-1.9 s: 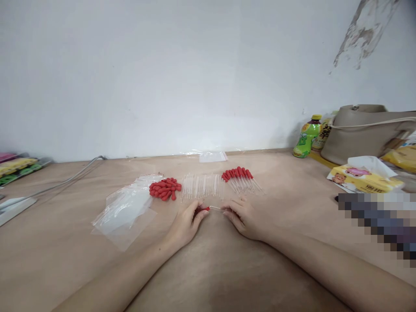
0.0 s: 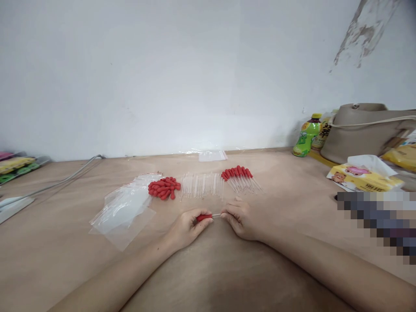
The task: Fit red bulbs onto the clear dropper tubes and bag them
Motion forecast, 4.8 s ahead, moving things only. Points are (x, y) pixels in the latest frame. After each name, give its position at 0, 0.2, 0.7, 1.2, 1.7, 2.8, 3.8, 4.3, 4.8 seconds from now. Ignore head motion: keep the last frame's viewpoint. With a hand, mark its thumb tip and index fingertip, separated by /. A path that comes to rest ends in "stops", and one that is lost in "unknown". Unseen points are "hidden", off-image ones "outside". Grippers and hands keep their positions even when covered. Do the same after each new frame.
red rubber bulb: (205, 218) (205, 218) (204, 216) (232, 166) hidden hidden hidden hidden hidden
clear dropper tube: (220, 215) (219, 215) (217, 216) (237, 175) hidden hidden hidden hidden hidden
left hand: (210, 219)/(213, 217) (211, 220)/(212, 218) (210, 219)/(212, 218) (207, 216)/(210, 215) (207, 216)/(210, 216) (162, 192)/(165, 192) (204, 206)/(209, 203) stops
right hand: (224, 214)/(223, 219) (221, 214)/(224, 223) (220, 217)/(225, 226) (237, 173)/(242, 182) (226, 179)/(232, 186) (228, 199)/(232, 202) (225, 201)/(225, 203) (224, 205)/(222, 206) (223, 206)/(220, 207)

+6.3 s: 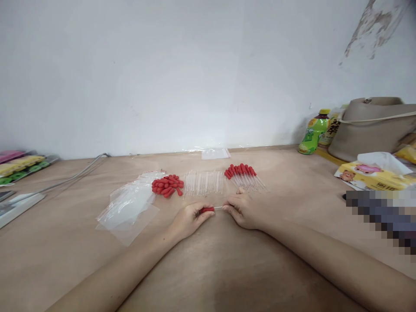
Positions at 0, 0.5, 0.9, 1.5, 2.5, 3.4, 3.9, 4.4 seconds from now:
red rubber bulb: (208, 210) (210, 209) (237, 169) (233, 169) hidden hidden hidden hidden
clear dropper tube: (222, 207) (223, 209) (243, 179) (237, 178) hidden hidden hidden hidden
clear dropper tube: hidden hidden hidden hidden (227, 179) (226, 192) (221, 202) (221, 203)
left hand: (212, 213)/(214, 210) (212, 212)/(213, 205) (211, 211)/(212, 206) (211, 212)/(212, 209) (197, 199)/(196, 199) (195, 206)/(202, 199) (209, 206)/(212, 205) (209, 206)/(213, 203)
right hand: (225, 206)/(226, 212) (227, 209)/(228, 211) (243, 175)/(248, 184) (237, 175)/(242, 185) (229, 183)/(231, 186) (237, 197)/(230, 194) (228, 205)/(223, 204) (227, 207)/(222, 206)

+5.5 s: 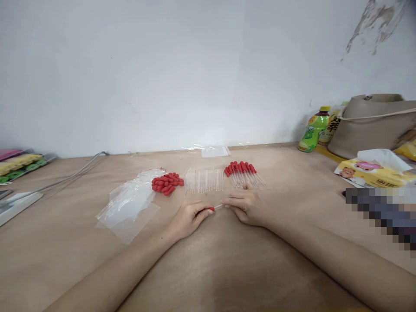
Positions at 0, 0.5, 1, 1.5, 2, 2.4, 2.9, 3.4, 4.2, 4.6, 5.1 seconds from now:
red rubber bulb: (209, 209) (208, 205) (207, 208) (206, 209) (220, 188) (228, 168) hidden hidden hidden hidden hidden
clear dropper tube: (222, 205) (222, 203) (221, 206) (220, 208) (232, 195) (233, 175) hidden hidden hidden hidden hidden
clear dropper tube: hidden hidden hidden hidden hidden hidden hidden hidden (222, 179) (223, 178) (221, 205)
left hand: (212, 211)/(216, 212) (211, 208)/(214, 205) (211, 210)/(214, 209) (212, 212)/(213, 210) (209, 209)/(210, 202) (209, 209)/(210, 208) (210, 209)/(211, 208) (210, 209)/(211, 208) (210, 209)/(211, 208) (201, 202)/(202, 202) (171, 185)/(166, 187)
right hand: (231, 204)/(223, 206) (229, 205)/(224, 204) (227, 206)/(224, 209) (222, 207)/(228, 215) (233, 195)/(238, 204) (233, 171)/(238, 181) (229, 171)/(235, 179) (227, 174)/(232, 182) (223, 182)/(227, 185) (225, 180)/(229, 187) (231, 208)/(235, 207)

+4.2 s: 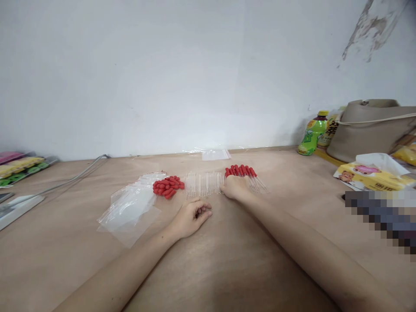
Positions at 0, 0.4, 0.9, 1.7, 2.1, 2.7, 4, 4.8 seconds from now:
clear dropper tube: (223, 182) (224, 181) (222, 209) (225, 200) (220, 205) (221, 211) stops
left hand: (211, 212)/(212, 211) (202, 205)/(203, 205) (172, 189)/(167, 190) (206, 209)/(209, 209) (209, 206)/(211, 206) (212, 212)/(215, 215) stops
right hand: (223, 185)/(228, 188) (226, 183)/(230, 190) (232, 212)/(236, 211) (232, 201)/(229, 202) (229, 207)/(221, 205) (228, 210)/(218, 210) (226, 210)/(225, 215) (227, 213)/(228, 216)

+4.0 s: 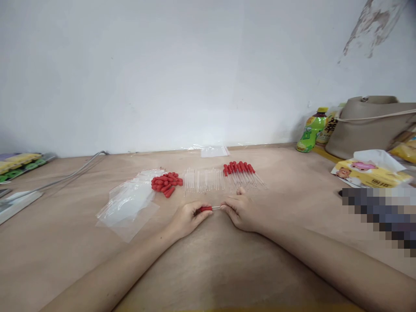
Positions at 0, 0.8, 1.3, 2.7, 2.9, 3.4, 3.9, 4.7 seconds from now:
red rubber bulb: (206, 209) (206, 209) (205, 209) (228, 168) hidden hidden hidden hidden
clear dropper tube: (219, 207) (220, 209) (219, 209) (234, 176) hidden hidden hidden hidden
clear dropper tube: hidden hidden hidden hidden hidden (221, 178) (215, 191) (219, 205)
left hand: (211, 211)/(213, 210) (209, 211)/(211, 212) (210, 212)/(211, 213) (209, 209)/(209, 207) (209, 209)/(210, 207) (209, 209)/(210, 207) (183, 193)/(182, 194) (191, 201)/(195, 198)
right hand: (223, 206)/(223, 211) (224, 209)/(226, 212) (226, 208)/(226, 212) (231, 172)/(234, 177) (228, 173)/(233, 180) (224, 179)/(227, 180) (225, 193)/(226, 194) (225, 205)/(224, 205)

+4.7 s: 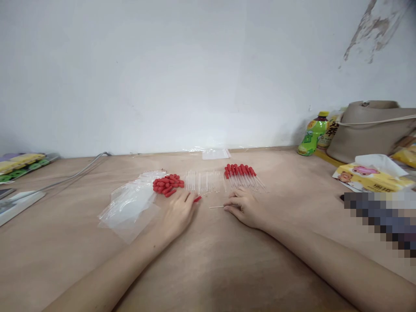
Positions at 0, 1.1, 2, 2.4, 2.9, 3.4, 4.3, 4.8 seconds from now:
red rubber bulb: (197, 199) (207, 210) (205, 209) (206, 212) (206, 213) (206, 211) (251, 170) (251, 171)
clear dropper tube: (220, 207) (221, 207) (221, 207) (221, 210) (220, 212) (218, 210) (257, 178) (260, 182)
left hand: (193, 203)/(196, 200) (209, 211)/(212, 212) (211, 212)/(212, 210) (212, 214)/(213, 213) (213, 215)/(214, 215) (212, 214)/(213, 212) (212, 210)/(217, 207) (212, 210)/(218, 208)
right hand: (226, 207)/(225, 208) (228, 205)/(225, 209) (228, 208)/(225, 208) (227, 209)/(225, 212) (222, 210)/(227, 219) (220, 210)/(223, 217) (249, 174)/(253, 180) (230, 179)/(233, 183)

